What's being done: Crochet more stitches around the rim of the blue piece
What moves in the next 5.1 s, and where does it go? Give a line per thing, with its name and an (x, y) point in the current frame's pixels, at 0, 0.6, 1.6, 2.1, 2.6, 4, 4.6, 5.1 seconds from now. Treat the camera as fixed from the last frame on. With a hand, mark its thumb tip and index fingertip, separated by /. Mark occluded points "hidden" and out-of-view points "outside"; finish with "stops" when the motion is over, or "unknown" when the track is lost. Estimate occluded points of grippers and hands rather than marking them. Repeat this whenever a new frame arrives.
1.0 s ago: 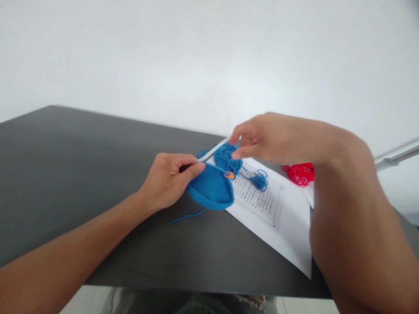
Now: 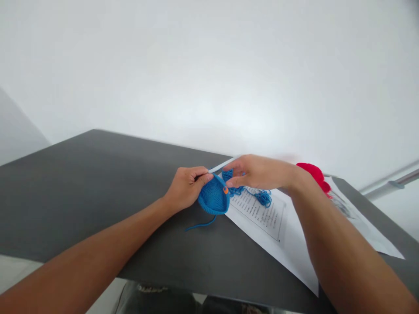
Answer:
blue crocheted piece with orange stitch marker: (213, 195) (216, 204) (217, 208) (215, 207) (214, 204) (212, 211) (213, 208) (214, 207)
grey-handled crochet hook: (221, 166) (232, 174) (224, 176) (223, 178) (226, 182) (235, 172) (231, 175) (227, 176)
left hand: (213, 175)/(208, 185) (221, 186)/(220, 176) (218, 185)/(220, 169) (217, 186)/(220, 169) (218, 181)/(216, 172) (221, 184)/(216, 175) (223, 181)/(218, 173) (223, 181)/(218, 174)
right hand: (224, 189)/(227, 186) (217, 172)/(214, 167) (220, 177)/(218, 174) (217, 180)/(215, 176) (216, 184)/(216, 178) (233, 171)/(231, 173) (231, 171)/(230, 174) (228, 173)/(224, 173)

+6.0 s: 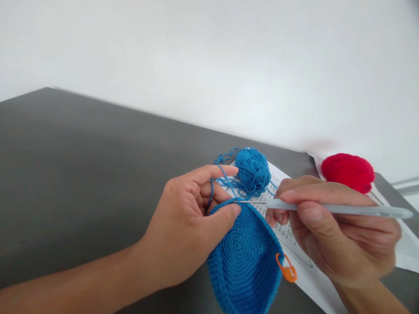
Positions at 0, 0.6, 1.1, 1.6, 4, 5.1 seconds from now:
blue crocheted piece with orange stitch marker: (245, 258) (245, 255) (245, 251) (234, 236) (228, 234) (228, 242)
grey-handled crochet hook: (318, 208) (317, 207) (321, 221) (293, 252) (294, 248) (320, 210)
left hand: (249, 205)/(240, 177) (249, 203)/(239, 174) (243, 196)/(239, 173) (233, 192)/(232, 165) (257, 189)/(235, 153) (253, 204)/(254, 166)
right hand: (300, 204)/(291, 196) (297, 206)/(296, 196) (280, 208)/(280, 199) (256, 217)/(253, 219) (290, 270)/(245, 252) (318, 201)/(298, 194)

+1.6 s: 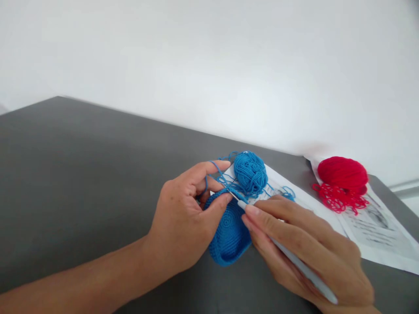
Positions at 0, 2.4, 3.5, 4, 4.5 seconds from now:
blue crocheted piece with orange stitch marker: (229, 232) (223, 228) (223, 236) (225, 231) (214, 228)
grey-handled crochet hook: (278, 243) (277, 238) (298, 206) (284, 236) (263, 239)
left hand: (229, 192)/(228, 167) (248, 188)/(231, 157) (245, 202)/(247, 169) (241, 192)/(235, 162) (248, 188)/(246, 158)
right hand: (248, 214)/(244, 215) (273, 256)/(236, 242) (297, 198)/(282, 192) (259, 220)/(256, 206) (248, 234)/(259, 216)

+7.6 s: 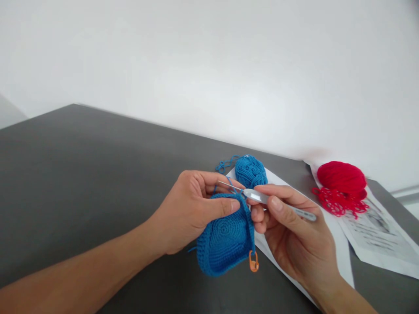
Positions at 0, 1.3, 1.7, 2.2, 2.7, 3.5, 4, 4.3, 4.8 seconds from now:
blue crocheted piece with orange stitch marker: (225, 235) (222, 243) (222, 239) (226, 227) (227, 222) (220, 221) (217, 221) (219, 220) (214, 218)
grey-handled crochet hook: (268, 200) (292, 217) (294, 220) (287, 219) (274, 222) (259, 221) (261, 221) (262, 221) (264, 234)
left hand: (250, 206)/(249, 195) (253, 212)/(239, 179) (246, 205)/(236, 177) (235, 192)/(229, 166) (235, 191)/(230, 165) (244, 185)/(232, 164) (248, 186)/(243, 164) (253, 188)/(236, 164) (235, 191)/(231, 169)
right hand: (268, 204)/(264, 192) (277, 220)/(272, 205) (273, 219)/(268, 206) (264, 217)/(260, 201) (251, 219)/(247, 203) (250, 224)/(242, 213) unknown

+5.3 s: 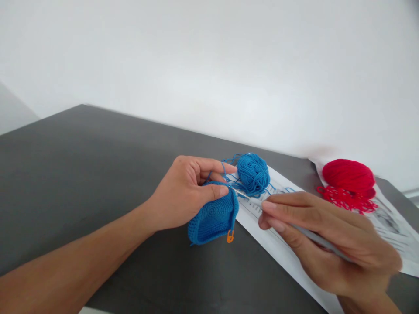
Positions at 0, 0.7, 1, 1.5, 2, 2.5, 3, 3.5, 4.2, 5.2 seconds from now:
blue crocheted piece with orange stitch marker: (213, 215) (221, 212) (221, 212) (216, 208) (219, 204) (212, 208) (207, 214) (203, 217) (200, 221) (224, 226)
grey-handled crochet hook: (289, 223) (268, 206) (263, 209) (253, 215) (263, 210) (259, 210) (282, 211) (294, 221) (307, 225) (272, 192)
left hand: (236, 191)/(239, 173) (237, 184)/(237, 166) (240, 184)/(238, 171) (243, 183)/(231, 157) (238, 180)/(231, 153) (239, 184)/(240, 162) (235, 191)/(240, 173) (233, 196)/(238, 183) (236, 203)/(235, 197) (257, 199)/(244, 179)
right hand: (271, 219)/(262, 211) (256, 200)/(252, 184) (251, 200)/(244, 192) (243, 211)/(236, 199) (249, 206)/(243, 189) (247, 215)/(246, 195) (269, 219)/(268, 201) (281, 220)/(268, 211) (286, 226)/(282, 211) (273, 196)/(269, 182)

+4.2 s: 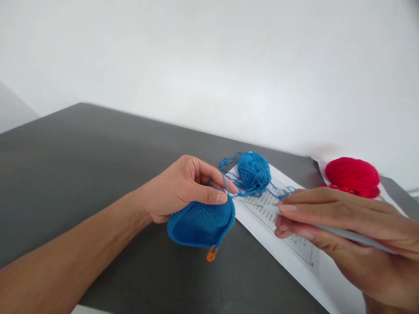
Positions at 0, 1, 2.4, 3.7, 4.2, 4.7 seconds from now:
blue crocheted piece with orange stitch marker: (202, 220) (226, 225) (222, 227) (229, 218) (227, 212) (217, 211)
grey-handled crochet hook: (314, 225) (277, 191) (297, 209) (274, 212) (277, 216) (280, 221)
left hand: (239, 202)/(237, 195) (261, 197)/(246, 177) (248, 199)/(240, 176) (244, 190)/(244, 170) (247, 181)/(237, 160) (261, 183)/(247, 162)
right hand: (292, 225)/(287, 210) (277, 194)/(273, 180) (278, 208)/(271, 198) (256, 207)/(250, 194) (259, 209)/(251, 196) unknown

